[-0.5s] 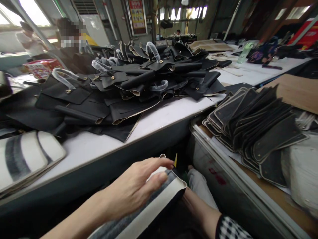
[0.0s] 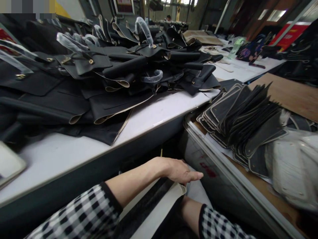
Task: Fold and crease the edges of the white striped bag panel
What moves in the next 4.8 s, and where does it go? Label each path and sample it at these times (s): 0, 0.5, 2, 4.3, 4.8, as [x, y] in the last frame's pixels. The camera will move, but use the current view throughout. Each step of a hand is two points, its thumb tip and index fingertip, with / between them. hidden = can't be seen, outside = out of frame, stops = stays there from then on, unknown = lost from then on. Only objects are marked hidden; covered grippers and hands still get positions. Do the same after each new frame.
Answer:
yellow scraper with taped handle: hidden [187, 163] [190, 209] hidden hidden
left hand: [205, 178]/[191, 185] [187, 198]/[190, 187] [180, 192]/[187, 188] [154, 167]/[157, 163] [155, 167]/[155, 176]

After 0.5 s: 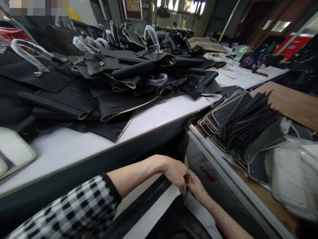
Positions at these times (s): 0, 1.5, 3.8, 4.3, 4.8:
black bag with white striped panel: [147, 206] [143, 202] [146, 202] [147, 202] [142, 210]
yellow scraper with taped handle: [187, 164] [188, 206] hidden hidden [168, 156]
left hand: [186, 195]/[189, 186] [179, 190]/[186, 187] [156, 164]/[159, 161] [156, 165]/[156, 173] [160, 165]/[155, 174]
right hand: [186, 179]/[189, 181] [183, 192]/[189, 215] unknown

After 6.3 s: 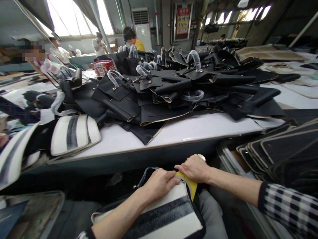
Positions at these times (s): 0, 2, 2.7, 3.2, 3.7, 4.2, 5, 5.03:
black bag with white striped panel: [153, 218] hidden hidden [105, 236] [109, 235] outside stops
yellow scraper with taped handle: [191, 178] [98, 194] [96, 199] [97, 198] [101, 198] [106, 198] [115, 199] [115, 199]
right hand: [176, 166]/[185, 171] [73, 213]/[98, 195] [72, 227]/[96, 204] [74, 222]/[96, 203] [77, 217]/[100, 201] [82, 212]/[105, 203] [94, 195]/[116, 195] [93, 195]/[116, 195]

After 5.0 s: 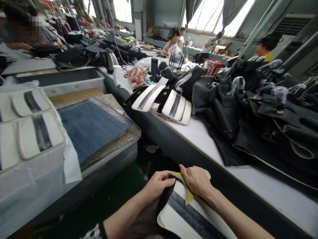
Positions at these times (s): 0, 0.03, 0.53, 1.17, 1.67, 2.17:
black bag with white striped panel: [196, 220] [196, 220] [195, 221] [210, 234] [214, 235] [215, 235]
yellow scraper with taped handle: [191, 185] [191, 185] [188, 184] [229, 204] outside outside
left hand: [175, 180]/[179, 175] [176, 181]/[180, 176] [177, 182]/[181, 178] [185, 183]/[185, 182] [183, 182]/[184, 183] unknown
right hand: [181, 165]/[187, 180] [181, 165]/[187, 180] [179, 166]/[183, 179] [226, 177]/[219, 194] outside outside/[138, 235]

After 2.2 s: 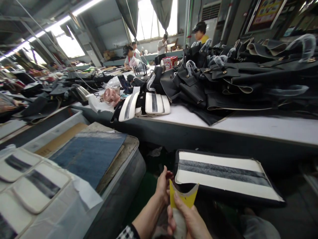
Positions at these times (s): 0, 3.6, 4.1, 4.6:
yellow scraper with taped handle: [181, 206] hidden hidden [179, 185]

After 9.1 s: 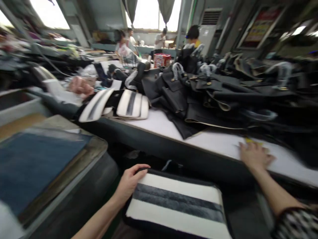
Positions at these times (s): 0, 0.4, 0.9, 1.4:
left hand: [149, 171]/[151, 169] [150, 170]/[151, 168] [150, 170]/[151, 168] [171, 168]/[174, 167]

